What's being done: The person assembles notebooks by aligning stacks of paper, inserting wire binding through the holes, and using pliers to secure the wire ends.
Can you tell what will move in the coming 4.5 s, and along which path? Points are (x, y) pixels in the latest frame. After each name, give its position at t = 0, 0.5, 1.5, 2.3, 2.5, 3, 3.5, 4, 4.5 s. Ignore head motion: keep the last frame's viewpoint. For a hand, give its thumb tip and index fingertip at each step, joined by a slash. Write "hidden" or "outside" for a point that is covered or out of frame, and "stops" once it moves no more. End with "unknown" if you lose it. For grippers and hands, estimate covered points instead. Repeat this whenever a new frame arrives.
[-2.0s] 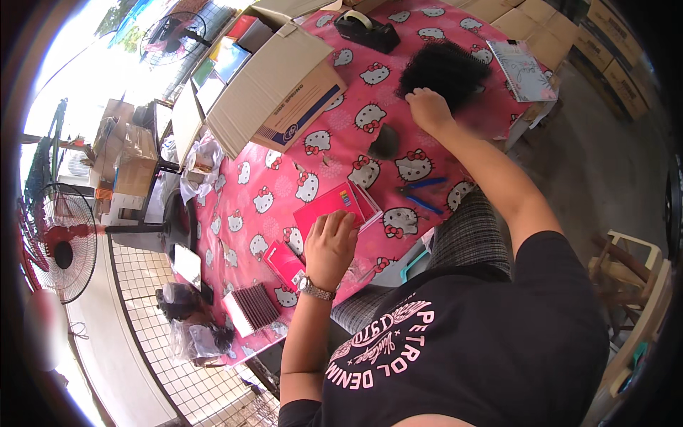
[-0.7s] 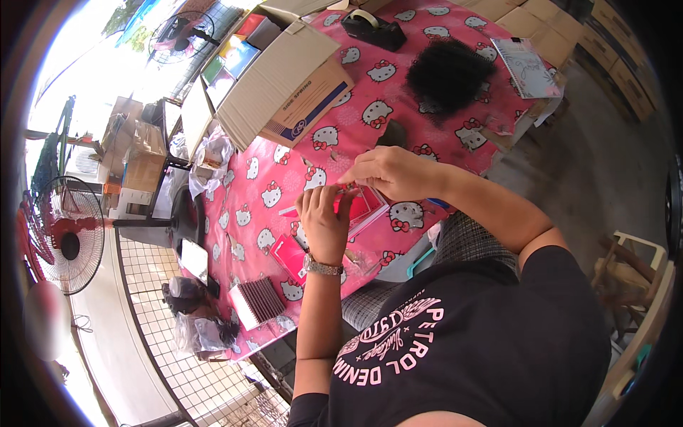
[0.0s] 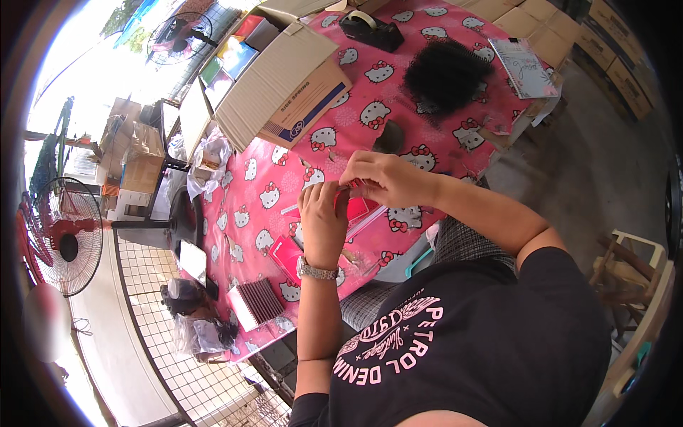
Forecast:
dark green curved tool: (390, 138) (390, 138) (359, 147) (340, 182) (332, 184) (321, 177) (375, 133) (389, 135) (389, 135)
blue-handled pliers: (422, 190) (422, 190) (422, 190) (422, 190) (422, 190) (422, 190) (422, 190) (408, 190) (315, 236)
pink notebook: (352, 205) (346, 204) (342, 201) (337, 210) (335, 209) (336, 211) (335, 205) (328, 193) (326, 193)
black wire binding: (353, 189) (348, 195) (345, 207) (335, 199) (333, 198) (334, 200) (328, 190) (322, 179) (322, 180)
left hand: (345, 194)/(341, 184) (343, 200)/(339, 189) (345, 212)/(340, 198) (322, 213)/(311, 202) (321, 208)/(310, 201) (321, 209)/(310, 199) (312, 204)/(304, 199) (308, 200)/(301, 196) (310, 213)/(303, 202)
right hand: (354, 193)/(347, 184) (357, 200)/(350, 185) (362, 165)/(354, 151) (345, 177)/(326, 179) (346, 191)/(331, 187) (330, 187)/(310, 189) (373, 151)/(369, 125) (411, 197)/(410, 167) (340, 235)/(323, 209)

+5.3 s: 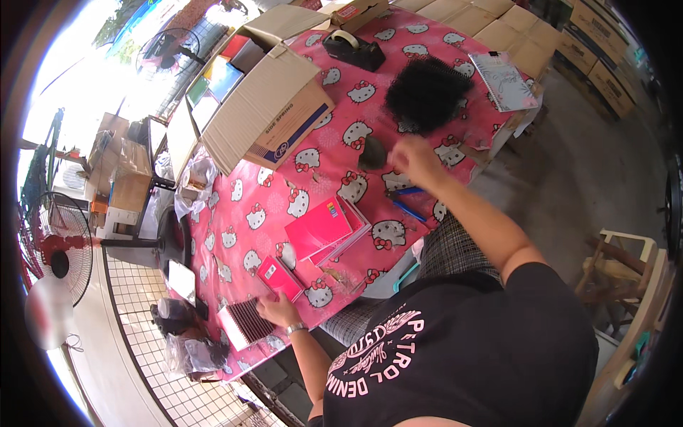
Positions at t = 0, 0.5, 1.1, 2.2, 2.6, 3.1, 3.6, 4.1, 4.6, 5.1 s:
dark green curved tool: (372, 153) (372, 153) (372, 153) (372, 153) (368, 161) (341, 195) (323, 207) (300, 206) (366, 161) (366, 161)
blue-handled pliers: (404, 201) (404, 201) (404, 201) (404, 201) (404, 201) (404, 201) (404, 201) (404, 201) (404, 201) (377, 206)
pink notebook: (318, 226) (317, 225) (332, 223) (335, 227) (324, 220) (329, 228) (322, 229) (319, 226) (317, 217) (316, 213)
black wire binding: hidden (383, 129) (326, 209) (332, 220) (319, 223) (328, 217) (322, 218) (314, 216) (307, 205) (305, 200)
left hand: (280, 294)/(270, 297) (340, 243)/(337, 232) (317, 220)/(314, 213) (333, 224)/(325, 210) (322, 222)/(312, 214) (330, 223)/(316, 214) (330, 222)/(313, 212) (307, 229)/(294, 220) (288, 226)/(284, 219) (292, 224)/(291, 221)
right hand: (392, 162)/(398, 157) (390, 141)/(384, 129) (338, 205)/(324, 196) (340, 223)/(333, 204) (391, 173)/(381, 165) (335, 207)/(333, 210) (330, 215)/(327, 210) (306, 213)/(313, 205) (379, 185)/(380, 149) (392, 206)/(388, 180)

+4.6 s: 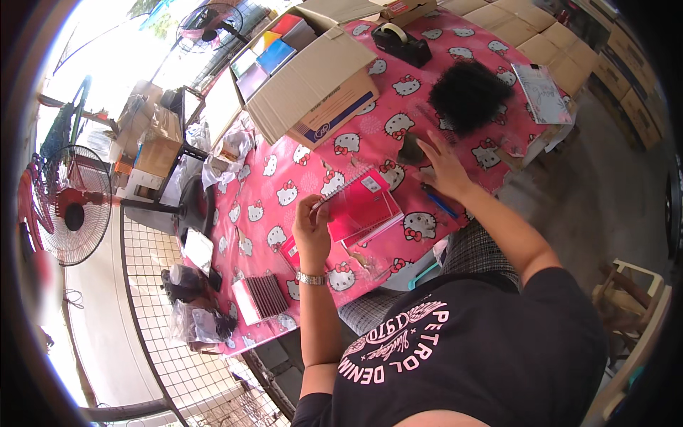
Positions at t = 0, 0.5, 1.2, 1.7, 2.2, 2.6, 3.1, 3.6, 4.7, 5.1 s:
blue-handled pliers: (437, 199) (428, 186) (356, 231) (347, 234) (438, 200) stops
pink notebook: (355, 197) (355, 193) (355, 191) (336, 197) (266, 256) (280, 263) (281, 292) stops
pink notebook: hidden hidden hidden hidden (360, 209) (360, 209) (360, 209) (359, 208) (364, 216) (367, 220)
black wire binding: (345, 186) (344, 180) (346, 182) (331, 193) hidden hidden hidden hidden hidden hidden
black wire binding: hidden hidden hidden hidden hidden hidden (446, 115) (390, 181) (367, 205) (368, 210)
left hand: (323, 204)/(319, 197) (327, 202)/(326, 200) (331, 208)/(328, 203) (315, 223)/(310, 214) (262, 276)/(259, 276) (266, 261)/(269, 257) (327, 221)/(319, 205) (362, 231)/(367, 217) (363, 210)/(362, 195) (365, 214)/(362, 201)
right hand: (415, 177)/(420, 142) (427, 198)/(426, 172) (367, 244)/(353, 212) (361, 241)/(350, 220) (435, 192)/(430, 170) (447, 125)/(451, 120) (449, 120)/(445, 107) (401, 187)/(391, 176) (380, 211)/(379, 197) (377, 214)/(374, 197)

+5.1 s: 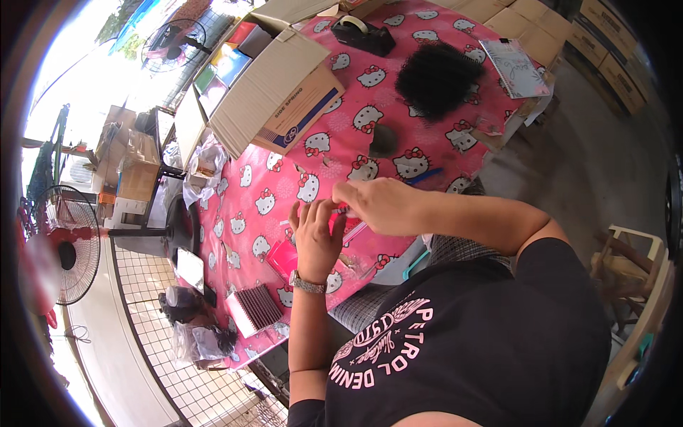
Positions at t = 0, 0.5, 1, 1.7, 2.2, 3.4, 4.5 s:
dark green curved tool: (383, 141) (349, 157) (344, 177) (327, 186) (330, 176) (384, 150) (384, 150)
blue-handled pliers: (423, 177) (423, 177) (423, 177) (423, 177) (423, 177) (358, 226) (338, 244)
pink notebook: (344, 221) (333, 215) (332, 211) (332, 208) (332, 207) (312, 192) (317, 205)
black wire binding: (341, 211) (329, 208) (333, 199) (332, 196) (331, 196) (310, 184) (322, 197)
left hand: (340, 215)/(335, 202) (337, 212)/(325, 202) (323, 209)/(312, 199) (321, 207)/(309, 198) (323, 206)/(309, 197) (304, 208)/(301, 208) (323, 226)/(321, 228)
right hand: (350, 215)/(345, 198) (359, 168)/(345, 163) (358, 187)/(337, 182) (343, 190)/(326, 186) (337, 187)/(322, 181) (359, 211)/(353, 183) (356, 241)/(356, 227)

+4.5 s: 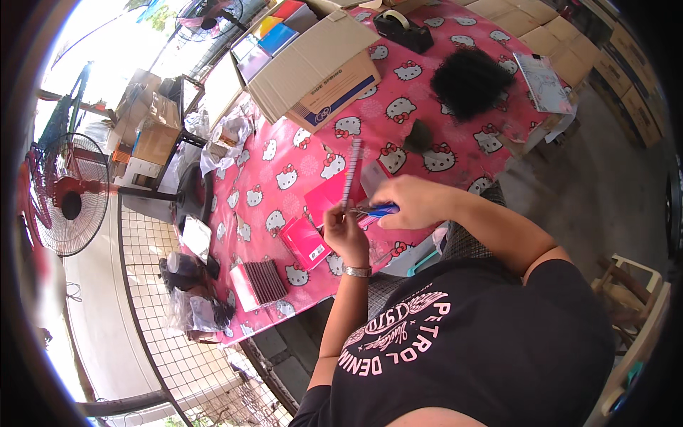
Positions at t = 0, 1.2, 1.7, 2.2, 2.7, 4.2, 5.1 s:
dark green curved tool: (418, 137) (418, 137) (418, 137) (418, 137) (418, 137) (418, 137) (396, 167)
blue-handled pliers: (376, 210) (439, 168) stops
pink notebook: (349, 179) (281, 276) stops
pink notebook: (329, 199) (329, 199) (372, 179) (369, 186) (379, 186) (394, 175) (385, 181)
black wire binding: hidden hidden (435, 97) (406, 136) (368, 187) (381, 175) (368, 186)
left hand: (346, 204)/(344, 206) (347, 210)/(337, 201) (366, 214)/(366, 204) (347, 197)/(350, 184) (357, 198)/(354, 184) (376, 181)/(371, 168) (374, 191)/(361, 180)
right hand: (380, 221)/(381, 209) (432, 179)/(432, 163) (439, 104)/(442, 102) (411, 135)/(407, 132) (382, 217)/(380, 183) (386, 179)/(381, 159) (397, 163)/(379, 164)

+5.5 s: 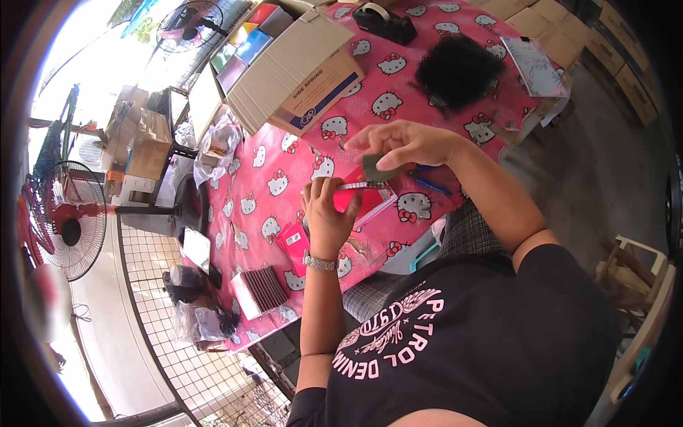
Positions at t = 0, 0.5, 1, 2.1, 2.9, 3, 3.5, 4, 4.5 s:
dark green curved tool: (381, 167) (364, 167) (346, 171) (334, 169) (405, 128) stops
blue-handled pliers: (427, 179) (427, 179) (427, 179) (427, 179) (396, 190) (354, 214) (345, 221) (436, 174) (436, 174)
pink notebook: (352, 199) (351, 197) (348, 194) (349, 198) (340, 187) (339, 183) (325, 189) (300, 238) (300, 238)
black wire binding: (355, 186) (352, 185) (346, 182) (345, 188) (337, 172) (338, 171) (328, 181) hidden hidden
left hand: (358, 195)/(344, 185) (350, 194)/(338, 181) (329, 193)/(322, 183) (333, 196)/(324, 188) (322, 196)/(318, 191) (322, 197)/(318, 191) (309, 208)/(304, 202) (286, 216)/(281, 209) (353, 210)/(358, 200)
right hand: (378, 170)/(388, 165) (369, 168)/(364, 160) (350, 176)/(329, 172) (343, 163)/(318, 167) (403, 202)/(404, 164) (372, 221)/(361, 185) (359, 231)/(349, 208) (419, 106)/(420, 101) (420, 96)/(415, 85)

